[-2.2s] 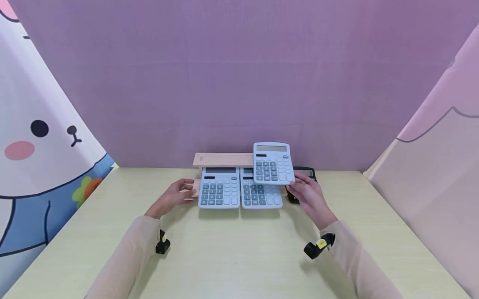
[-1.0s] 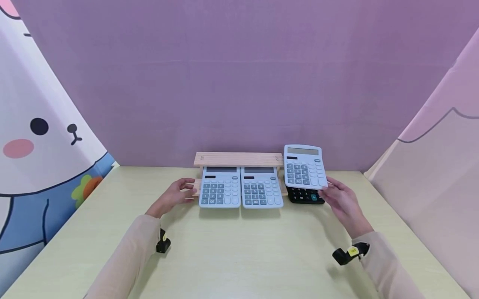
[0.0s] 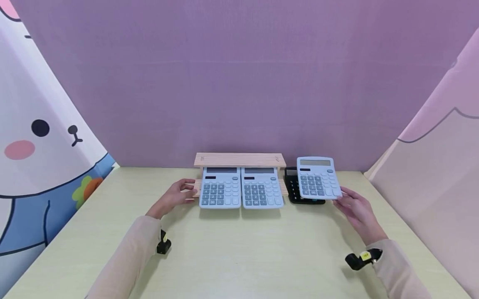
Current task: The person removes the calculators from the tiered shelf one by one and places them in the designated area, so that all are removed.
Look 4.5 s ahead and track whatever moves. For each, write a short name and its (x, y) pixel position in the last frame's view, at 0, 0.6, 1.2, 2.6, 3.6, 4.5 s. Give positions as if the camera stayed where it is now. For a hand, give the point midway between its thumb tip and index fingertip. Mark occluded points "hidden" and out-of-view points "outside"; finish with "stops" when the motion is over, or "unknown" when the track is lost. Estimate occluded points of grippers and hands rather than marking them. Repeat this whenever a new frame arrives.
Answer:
light blue calculator: (318, 178) (331, 179) (336, 179) (341, 184) stops
right hand: (337, 193) (350, 195) (355, 195) (358, 197) stops

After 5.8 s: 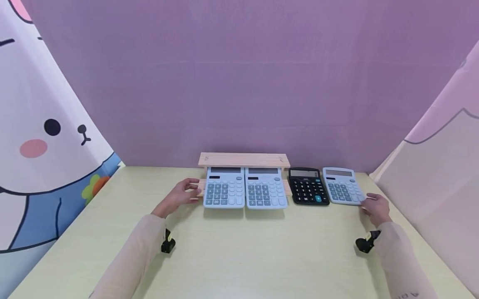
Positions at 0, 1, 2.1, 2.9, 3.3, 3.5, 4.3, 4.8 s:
right hand: (365, 201) (336, 198) (298, 205) (283, 203) (283, 202) (283, 202) (286, 204) (289, 207)

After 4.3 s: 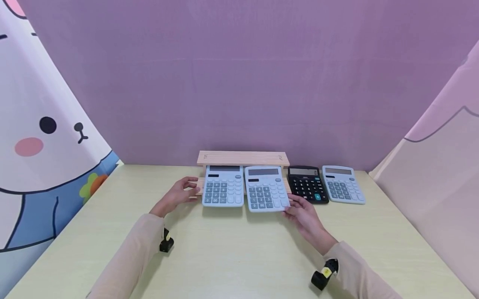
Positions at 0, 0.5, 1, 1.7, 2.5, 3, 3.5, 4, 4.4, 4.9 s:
light blue calculator: (266, 189) (269, 191) (274, 191) (291, 194) (310, 197) (317, 202) (319, 209) (319, 212) stops
right hand: (285, 202) (288, 205) (294, 206) (311, 210) (330, 214) (338, 219) (339, 224) (339, 228) (340, 229) (342, 231)

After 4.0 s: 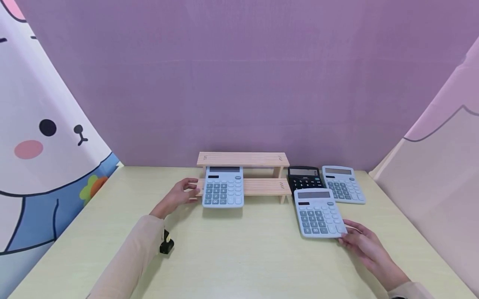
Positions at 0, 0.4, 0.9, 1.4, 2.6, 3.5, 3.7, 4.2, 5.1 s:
right hand: (339, 228) (340, 229) (343, 231) (344, 231) (346, 233) (333, 221) (323, 220) (302, 217) (275, 210)

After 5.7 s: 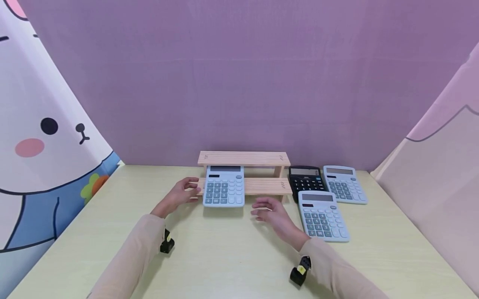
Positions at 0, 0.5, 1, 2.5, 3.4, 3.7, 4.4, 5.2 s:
light blue calculator: (225, 186) (225, 186) (224, 187) (226, 188) (229, 189) (232, 190) (246, 193) (267, 195)
right hand: (255, 207) (245, 201) (241, 200) (243, 201) (247, 204) (251, 204) (265, 208) (287, 210)

